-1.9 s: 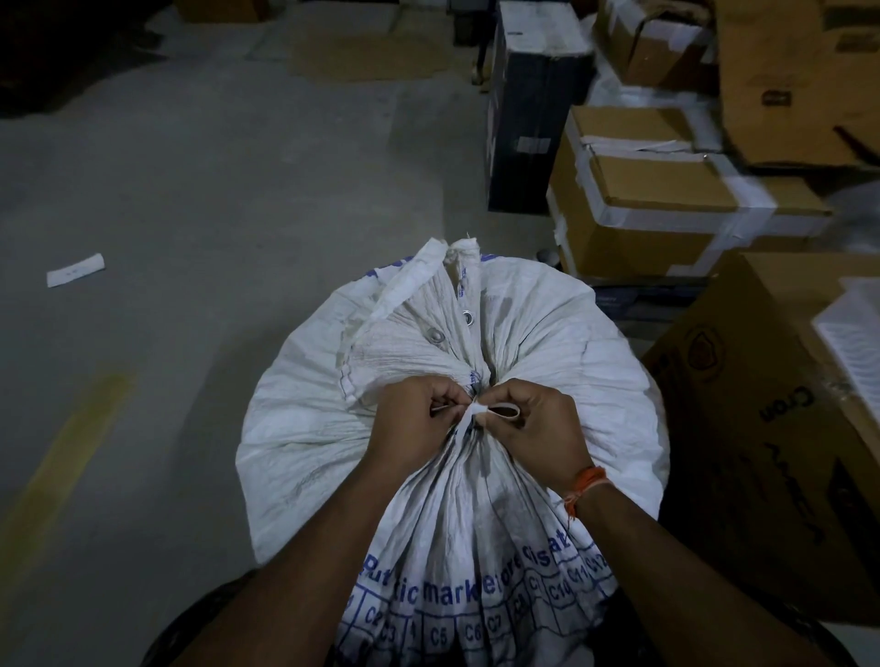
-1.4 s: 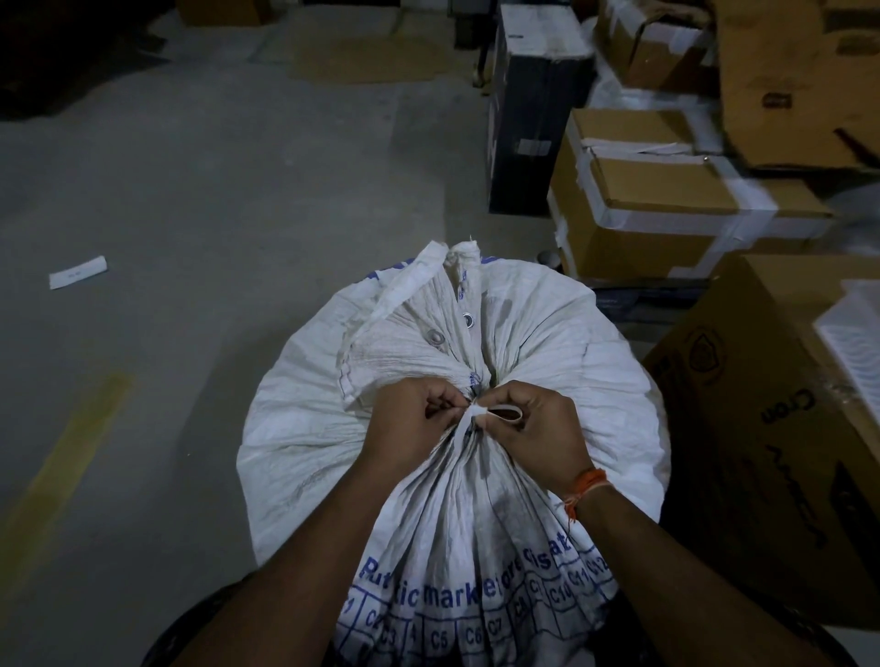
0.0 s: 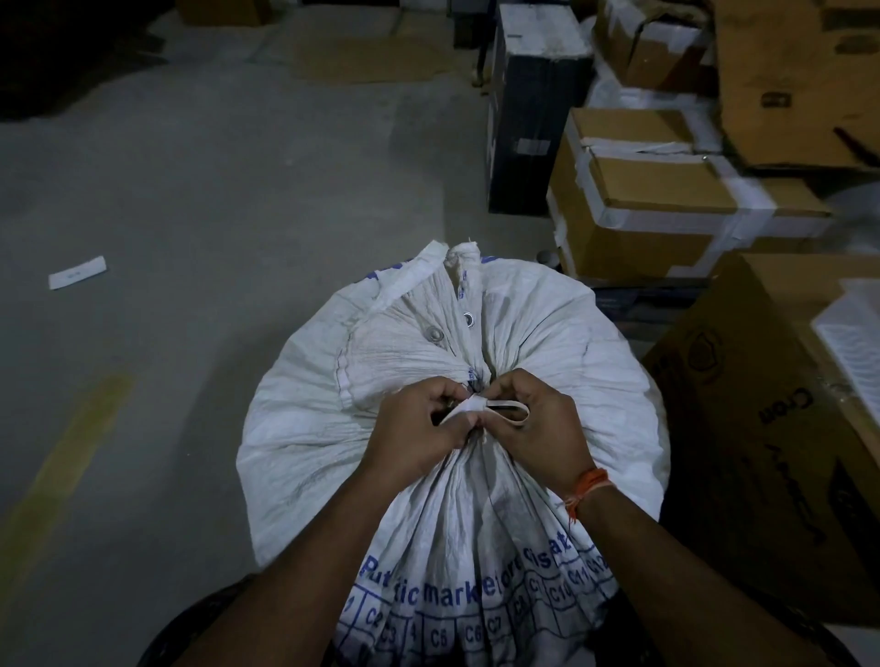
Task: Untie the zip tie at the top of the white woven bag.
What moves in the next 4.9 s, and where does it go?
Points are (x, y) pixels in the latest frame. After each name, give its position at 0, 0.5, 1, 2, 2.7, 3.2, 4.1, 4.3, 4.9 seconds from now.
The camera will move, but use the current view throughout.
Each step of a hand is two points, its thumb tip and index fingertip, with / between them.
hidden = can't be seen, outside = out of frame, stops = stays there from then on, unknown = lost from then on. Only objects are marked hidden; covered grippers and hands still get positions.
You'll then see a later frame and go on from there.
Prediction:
white zip tie: (477, 404) (473, 409) (479, 410) (478, 421) (480, 418) (480, 416) (480, 418) (486, 418) (489, 422)
left hand: (475, 411)/(472, 404) (454, 414)/(461, 408) (472, 415)/(474, 405) (467, 425)/(473, 426) (466, 421)/(471, 420) (469, 419)/(471, 419) (466, 425)/(474, 422) (471, 424)/(479, 419) (465, 418)/(470, 416)
right hand: (478, 412)/(490, 401) (505, 455)/(512, 459) (500, 418)/(500, 419) (491, 429)/(493, 430) (496, 427)/(501, 427) (493, 428)/(502, 429) (488, 429)/(495, 429) (483, 437)/(480, 401) (490, 433)/(484, 415)

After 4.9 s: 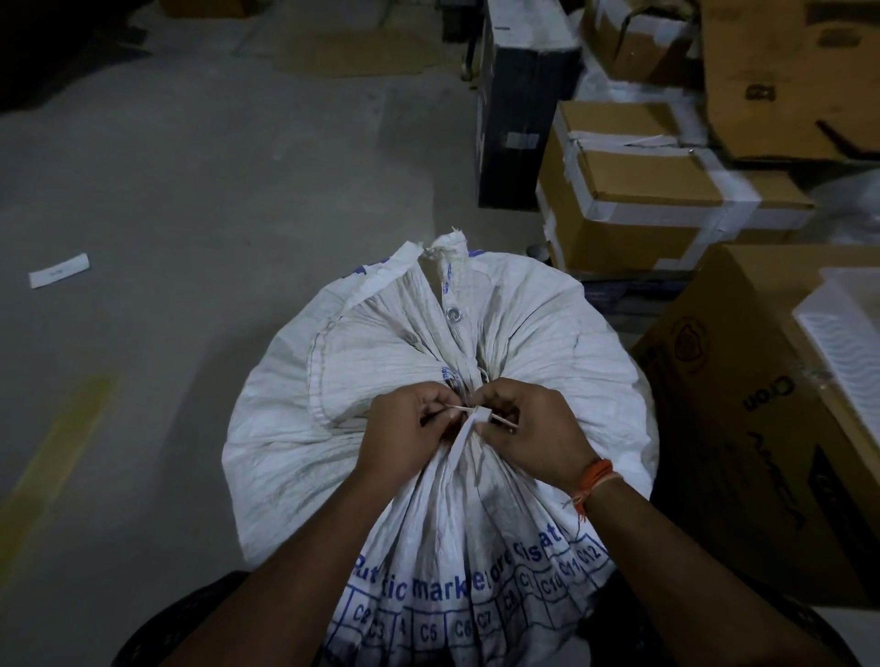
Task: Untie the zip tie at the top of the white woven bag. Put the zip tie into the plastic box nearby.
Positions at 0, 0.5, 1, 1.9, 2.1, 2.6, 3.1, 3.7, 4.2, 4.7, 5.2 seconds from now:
white zip tie: (478, 414) (502, 435) (600, 454) (635, 437) (653, 443) (725, 421) (789, 381) outside outside outside outside
white woven bag: (440, 441) (440, 441) (440, 441) (440, 441) (438, 443) (449, 459) (618, 369) stops
left hand: (455, 411)/(460, 408) (455, 431)/(465, 427) (572, 455)/(593, 422) (487, 418)/(491, 410) (471, 394)/(472, 395) (544, 405)/(566, 386) (594, 371)/(614, 364) (670, 353)/(682, 345) outside outside outside
right hand: (480, 425)/(473, 407) (517, 426)/(520, 424) (593, 441)/(596, 452) (619, 442)/(620, 452) (639, 445)/(641, 461) (726, 465)/(732, 488) (768, 460)/(768, 465) (855, 442)/(854, 448) outside outside outside

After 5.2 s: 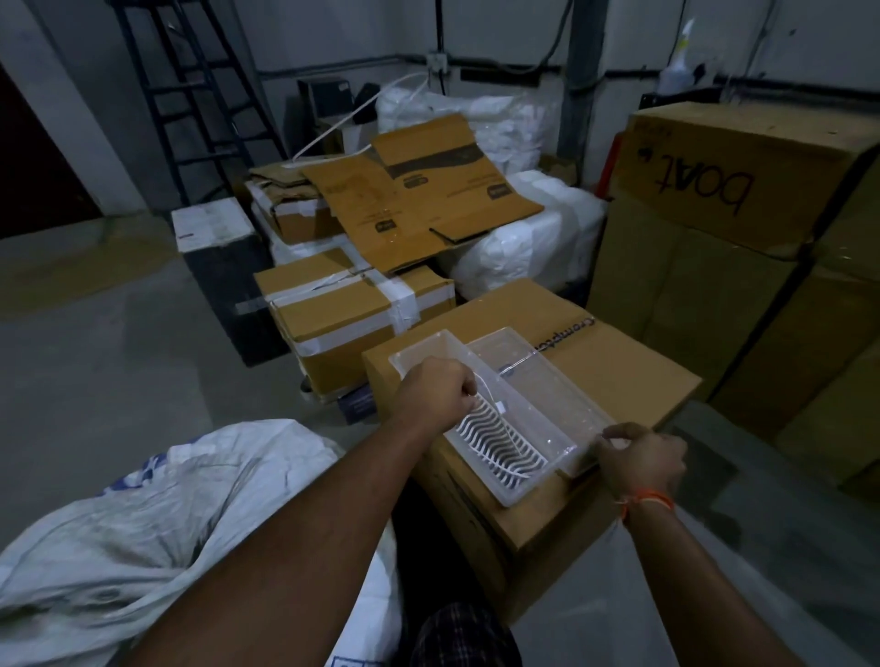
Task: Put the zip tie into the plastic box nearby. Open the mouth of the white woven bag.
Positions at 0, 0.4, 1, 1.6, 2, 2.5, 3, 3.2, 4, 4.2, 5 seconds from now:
white woven bag: (199, 546) (199, 546) (199, 546) (199, 546) (199, 546) (199, 546) (199, 546) (199, 546) (199, 546) (199, 546) outside
clear plastic box: (484, 421) (484, 421) (484, 421) (484, 421) (484, 421) (475, 423) (476, 429) (477, 430) (476, 420) (469, 413) (506, 384)
translucent plastic lid: (547, 396) (560, 404) (524, 350) (496, 402) (486, 409) (487, 410) (484, 420) (486, 421) (478, 406) (473, 400) (509, 370)
left hand: (480, 396)/(471, 390) (476, 373)/(469, 366) (445, 315)/(423, 305) (422, 358)/(400, 334) (414, 372)/(395, 346) (413, 366)/(405, 347) (419, 343)/(443, 335) (422, 345)/(441, 332) (442, 396)/(433, 381) (410, 419)/(401, 400) outside/(21, 655)
right hand: (595, 441)/(606, 439) (631, 442)/(654, 432) (602, 412)/(599, 417) (545, 471)/(561, 455) (517, 468)/(536, 454) (520, 460)/(528, 446) (545, 440)/(553, 426) (545, 439)/(550, 427) (504, 396)/(498, 383) (478, 395)/(475, 380) (156, 609)/(135, 613)

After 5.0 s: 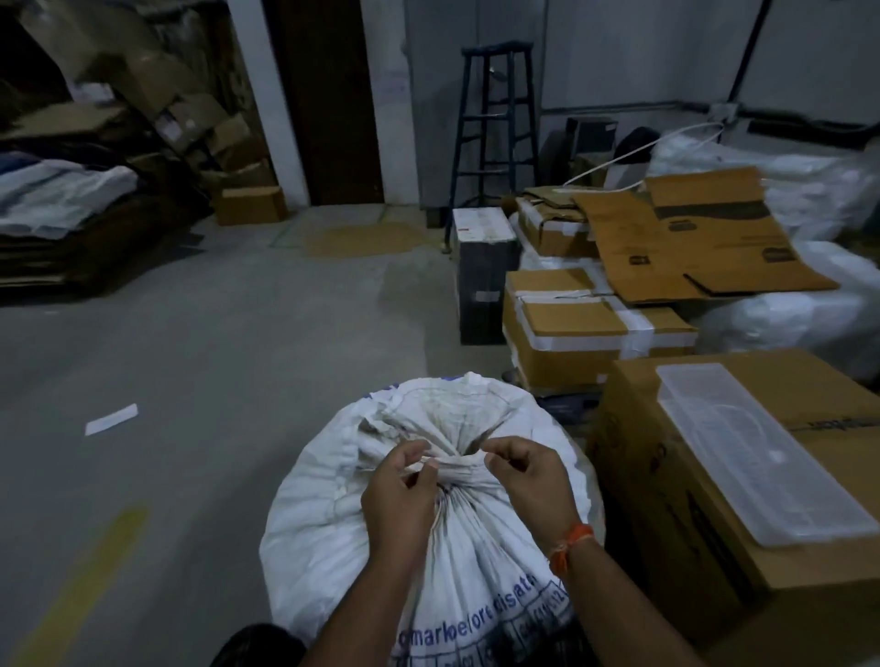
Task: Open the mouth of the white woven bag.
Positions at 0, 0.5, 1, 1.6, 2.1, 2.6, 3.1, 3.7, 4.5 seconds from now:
white woven bag: (437, 516) (423, 508) (420, 505) (428, 507) (435, 522) (440, 529) stops
left hand: (431, 460)/(429, 442) (363, 502)/(360, 481) (362, 500)/(356, 477) (367, 496)/(363, 475) (346, 510)/(342, 487) (355, 543)/(352, 525) (383, 555)/(379, 529) (382, 537)/(384, 519) (372, 539)/(370, 521)
right hand: (489, 460)/(482, 453) (416, 468)/(407, 458) (407, 443)/(412, 436) (436, 426)/(431, 409) (492, 508)/(491, 491) (492, 527)/(489, 513) (495, 532)/(491, 517) (516, 520)/(515, 526) (508, 484)/(510, 467)

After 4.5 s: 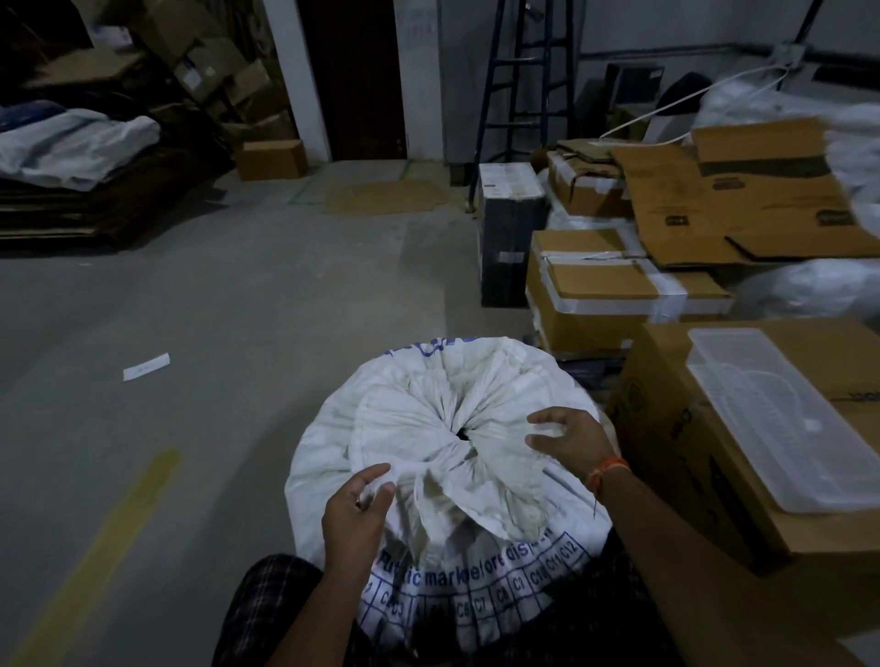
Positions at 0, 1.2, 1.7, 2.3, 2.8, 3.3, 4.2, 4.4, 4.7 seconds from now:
white woven bag: (451, 481) (456, 472) (475, 446) (462, 451) (452, 448) (457, 479) (461, 495) (467, 484) (476, 465)
left hand: (392, 484)/(390, 468) (422, 391)/(426, 379) (435, 391)/(439, 385) (350, 403)/(356, 399) (408, 504)/(416, 447) (393, 540)/(429, 517) (540, 518)/(545, 504) (459, 404)/(472, 392) (428, 372)/(429, 368)
right hand: (526, 440)/(530, 424) (549, 430)/(543, 401) (555, 402)/(543, 390) (534, 349)/(520, 349) (471, 517)/(460, 471) (535, 531)/(502, 522) (604, 482)/(580, 464) (584, 431)/(581, 421) (580, 407)/(564, 397)

